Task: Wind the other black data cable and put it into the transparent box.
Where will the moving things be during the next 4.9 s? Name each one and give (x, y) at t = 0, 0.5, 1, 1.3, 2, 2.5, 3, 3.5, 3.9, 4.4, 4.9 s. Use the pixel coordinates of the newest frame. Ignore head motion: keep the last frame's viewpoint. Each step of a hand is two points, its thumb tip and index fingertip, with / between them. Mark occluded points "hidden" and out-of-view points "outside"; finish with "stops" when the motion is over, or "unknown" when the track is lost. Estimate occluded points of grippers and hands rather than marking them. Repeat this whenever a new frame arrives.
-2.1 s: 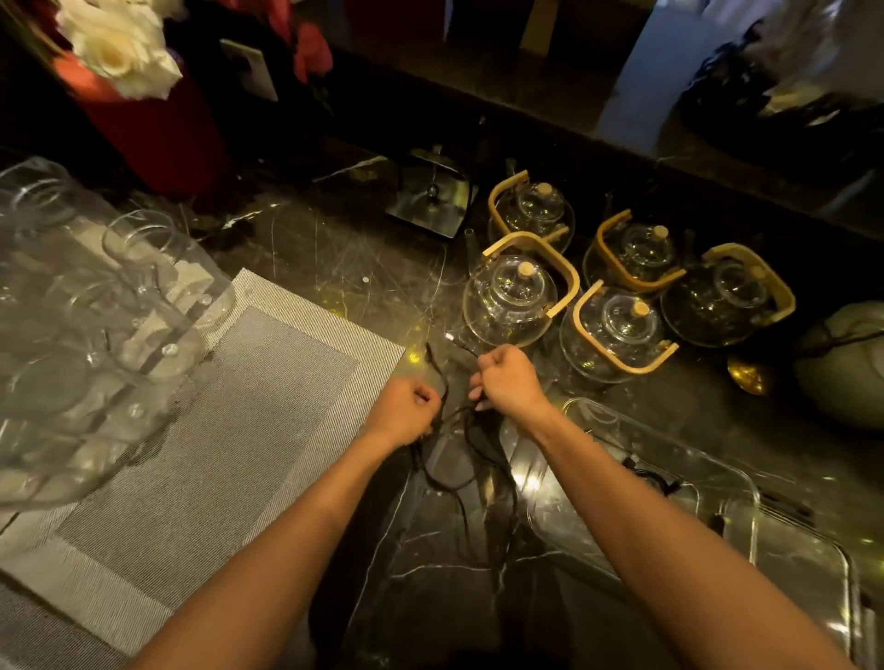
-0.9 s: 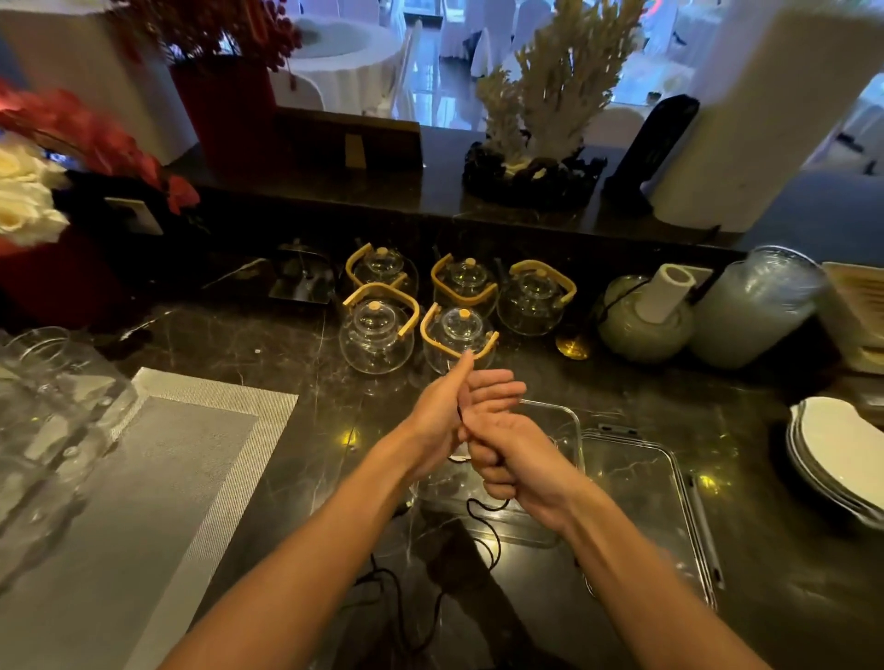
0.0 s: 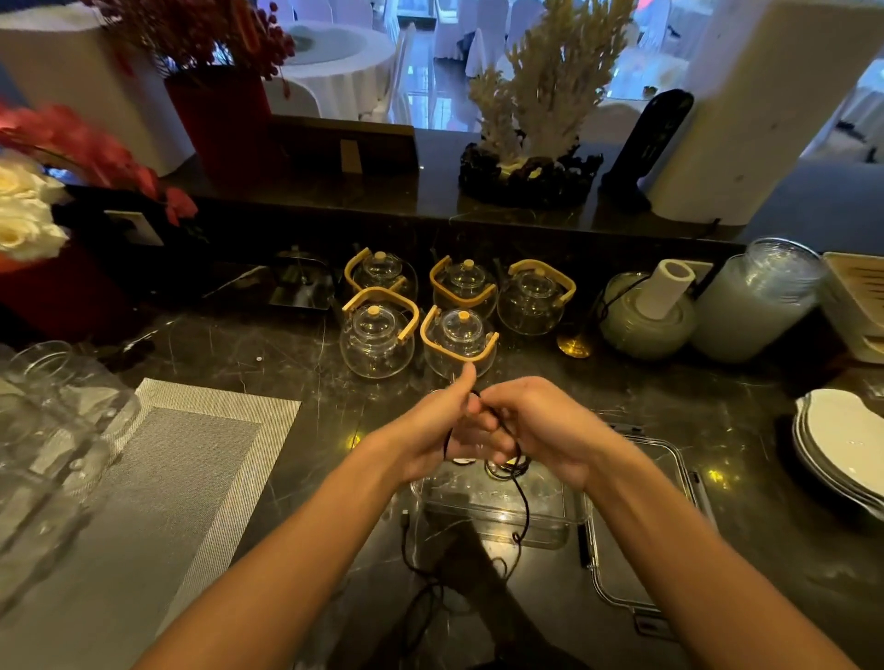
black data cable: (514, 483) (477, 425) (456, 453) (466, 439) (472, 440) (476, 418) (472, 426) (466, 445) (465, 423) (491, 431) (495, 444)
left hand: (477, 363)/(508, 413) (454, 301)/(491, 303) (498, 396)/(527, 445) (485, 378)/(510, 422) (508, 388)/(542, 412) (481, 377)/(510, 399) (484, 365)/(524, 380) (489, 401)/(520, 436) (478, 373)/(506, 385) (502, 388)/(471, 414) (518, 404)/(491, 426)
right hand: (475, 399)/(460, 416) (489, 465)/(512, 493) (501, 400)/(513, 423) (482, 403)/(476, 430) (518, 429)/(536, 449) (474, 427)/(457, 449) (484, 476)/(516, 496) (498, 389)/(505, 415) (466, 448)/(460, 500) (500, 443)/(495, 451) (502, 442)/(495, 452)

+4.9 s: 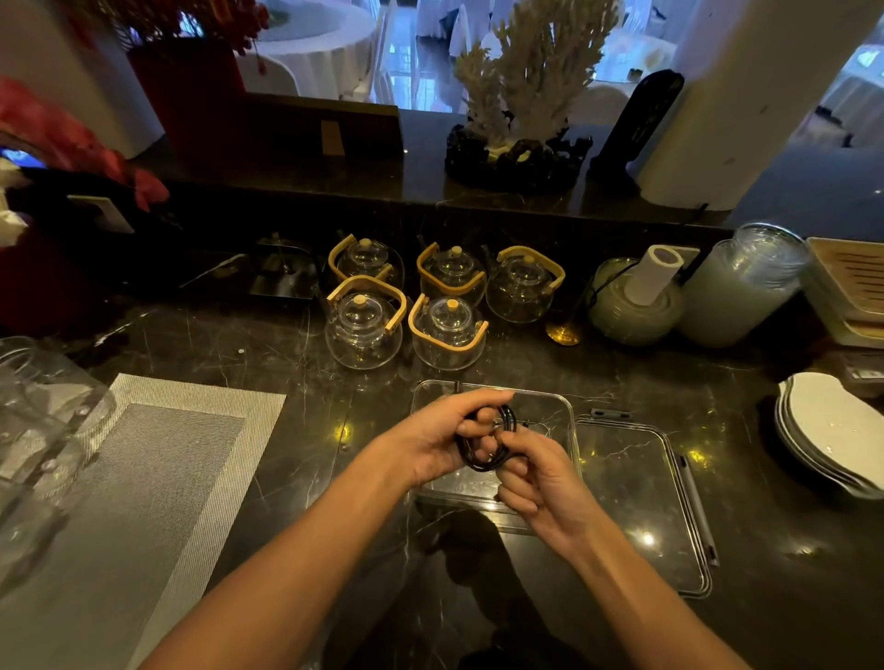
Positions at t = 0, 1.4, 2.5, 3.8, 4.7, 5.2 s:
black data cable: (488, 437) (476, 410) (498, 426) (496, 434) (489, 431) (494, 443)
left hand: (511, 395)/(484, 418) (464, 362)/(463, 384) (496, 368)/(493, 396) (477, 397)/(475, 418) (486, 390)/(489, 413) (487, 406)/(482, 427)
right hand: (495, 434)/(488, 444) (593, 440)/(573, 427) (512, 422)/(494, 420) (560, 354)/(538, 358) (489, 426)/(487, 427) (532, 378)/(518, 383)

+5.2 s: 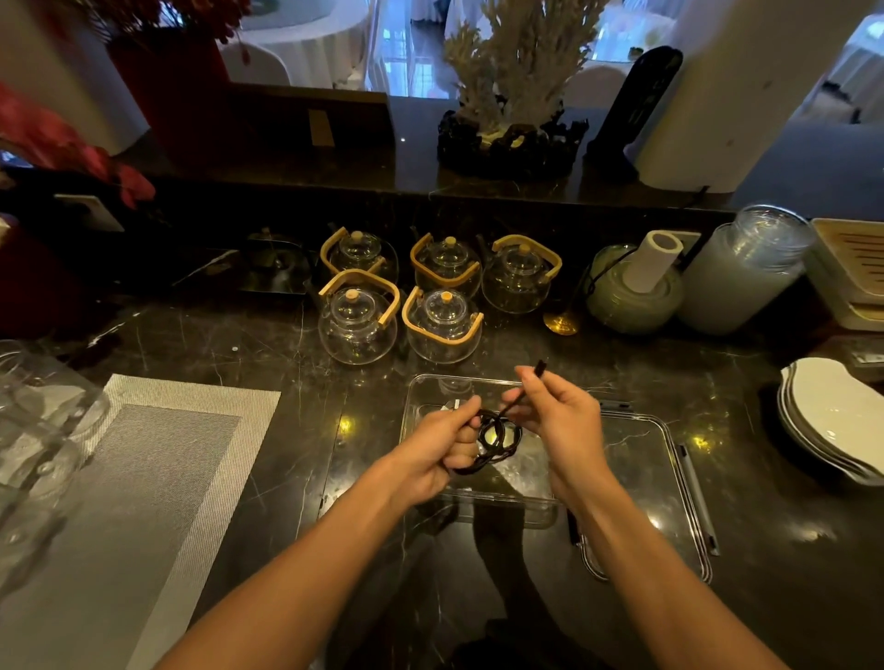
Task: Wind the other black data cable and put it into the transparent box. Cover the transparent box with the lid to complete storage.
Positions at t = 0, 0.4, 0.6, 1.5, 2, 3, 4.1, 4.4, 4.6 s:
black data cable: (488, 438) (489, 440) (487, 435) (482, 443) (486, 423) (463, 474) (456, 468) stops
left hand: (481, 401)/(475, 423) (493, 392)/(487, 417) (481, 385)/(483, 413) (485, 400)/(483, 428) (491, 387)/(491, 407) (447, 453)/(462, 450) (586, 432)/(584, 416) (624, 520)/(637, 500) (600, 530)/(614, 509)
right hand: (525, 371)/(511, 377) (498, 427)/(489, 435) (503, 426)/(492, 434) (496, 402)/(495, 398) (493, 403)/(497, 415) (472, 477)/(482, 479) (616, 422)/(618, 415) (677, 533)/(683, 505) (649, 586)/(656, 548)

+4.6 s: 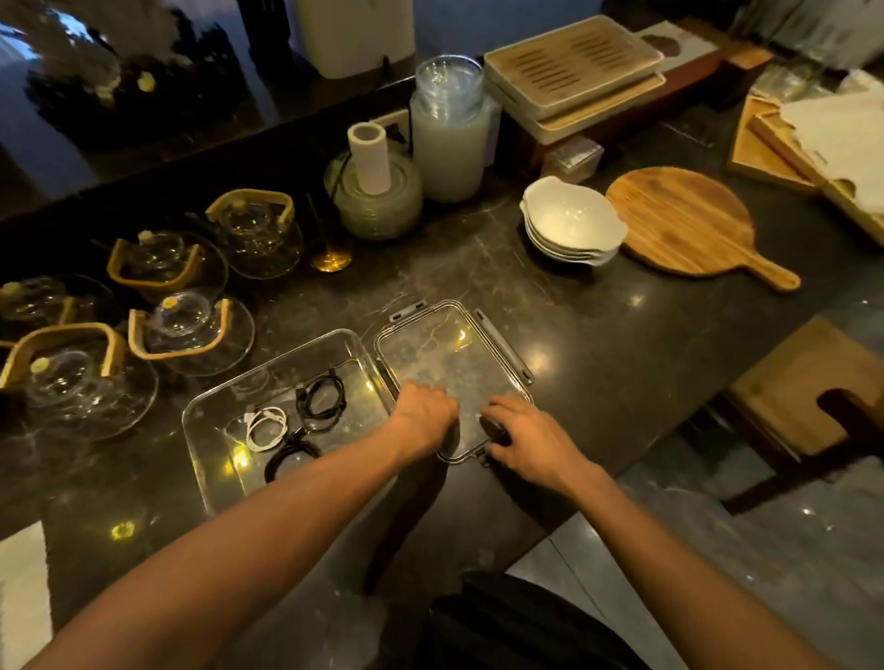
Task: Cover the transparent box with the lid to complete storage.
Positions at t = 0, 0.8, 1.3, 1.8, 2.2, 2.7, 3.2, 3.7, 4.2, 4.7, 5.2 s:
transparent lid with dark clips: (450, 376) (480, 362) (471, 288) (329, 318) (288, 406) (292, 412) stops
left hand: (437, 428)/(444, 402) (480, 415)/(476, 404) (422, 282)/(400, 242) (224, 345)/(221, 338) (179, 443)/(172, 439) (201, 437)/(193, 437) (198, 437)/(196, 441) (195, 451)/(198, 452) (199, 452)/(193, 457) (259, 458)/(193, 417) (306, 498)/(230, 420)
right hand: (488, 446)/(484, 411) (535, 431)/(528, 396) (545, 270)/(543, 256) (409, 234)/(401, 243) (352, 332)/(353, 346) (352, 344)/(359, 360) (356, 346)/(363, 365) (365, 353)/(373, 364) (358, 361)/(364, 376) (312, 350)/(313, 320) (282, 384)/(278, 341)

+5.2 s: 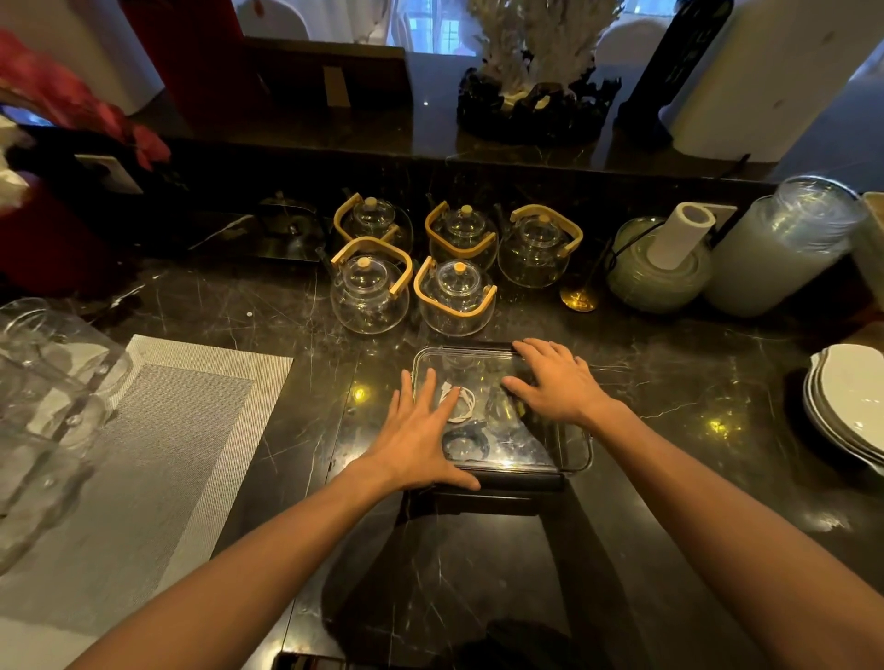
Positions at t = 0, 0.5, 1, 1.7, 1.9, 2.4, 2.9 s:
transparent box: (497, 421) (497, 421) (497, 420) (498, 383) stops
transparent lid with dark clips: (499, 410) (500, 411) (497, 411) (498, 373) stops
left hand: (479, 483)/(456, 380) (463, 482)/(454, 384) (427, 411)/(408, 397) (431, 374)/(427, 364) (431, 373)/(430, 362) (435, 374)/(431, 361) (472, 394)/(467, 358)
right hand: (505, 378)/(515, 342) (501, 381)/(513, 350) (586, 420)/(576, 427) (588, 374)/(574, 399) (578, 377)/(579, 365) (575, 386)/(579, 361) (515, 398)/(518, 367)

